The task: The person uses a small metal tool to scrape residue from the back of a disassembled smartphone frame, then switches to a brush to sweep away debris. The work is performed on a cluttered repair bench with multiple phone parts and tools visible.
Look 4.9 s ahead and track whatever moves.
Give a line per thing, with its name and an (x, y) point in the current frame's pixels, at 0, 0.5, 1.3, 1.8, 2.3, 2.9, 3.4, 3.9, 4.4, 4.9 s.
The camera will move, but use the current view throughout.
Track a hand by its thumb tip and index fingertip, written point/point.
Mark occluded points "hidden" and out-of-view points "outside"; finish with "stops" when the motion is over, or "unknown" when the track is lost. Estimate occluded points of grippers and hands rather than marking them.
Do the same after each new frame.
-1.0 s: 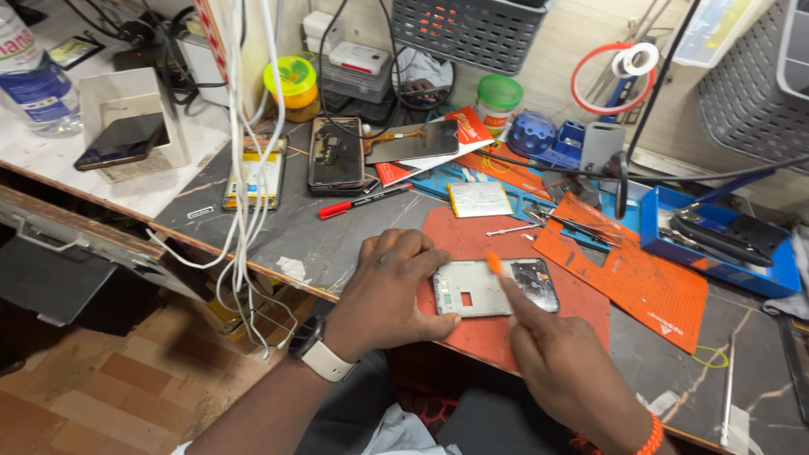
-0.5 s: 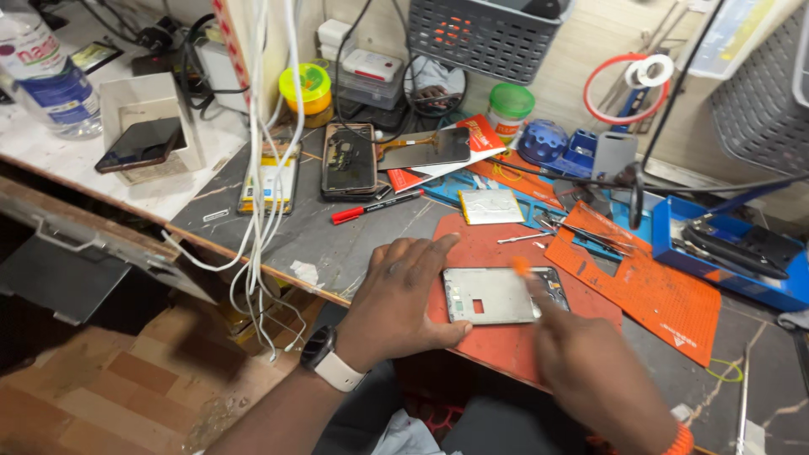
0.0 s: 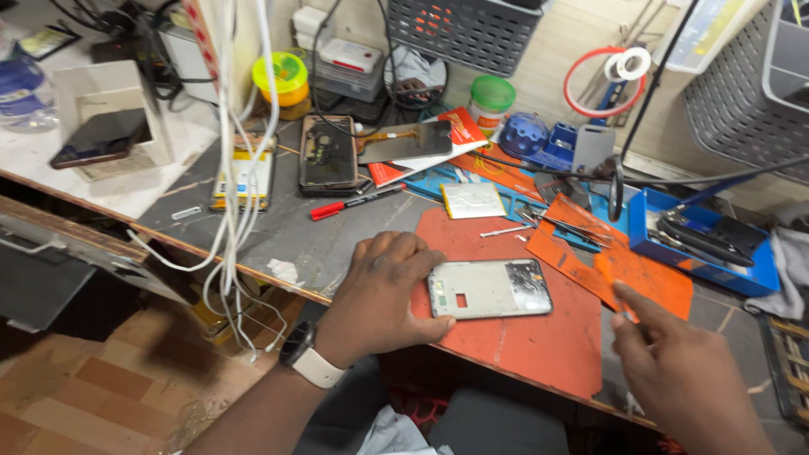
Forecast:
orange and blue toothbrush: (626, 310) (588, 268) stops
thin metal scraping tool: (715, 386) (715, 386) (702, 380) (750, 382) (649, 331) (595, 332) (609, 308) (597, 312) (593, 303) (593, 304)
right hand: (617, 325)/(627, 296) (697, 405)/(735, 391) (714, 439)/(736, 416) (759, 428)/(780, 415) (637, 331)/(650, 327) (565, 306)/(575, 305) (574, 287)/(584, 295) (566, 296)/(577, 296) stops

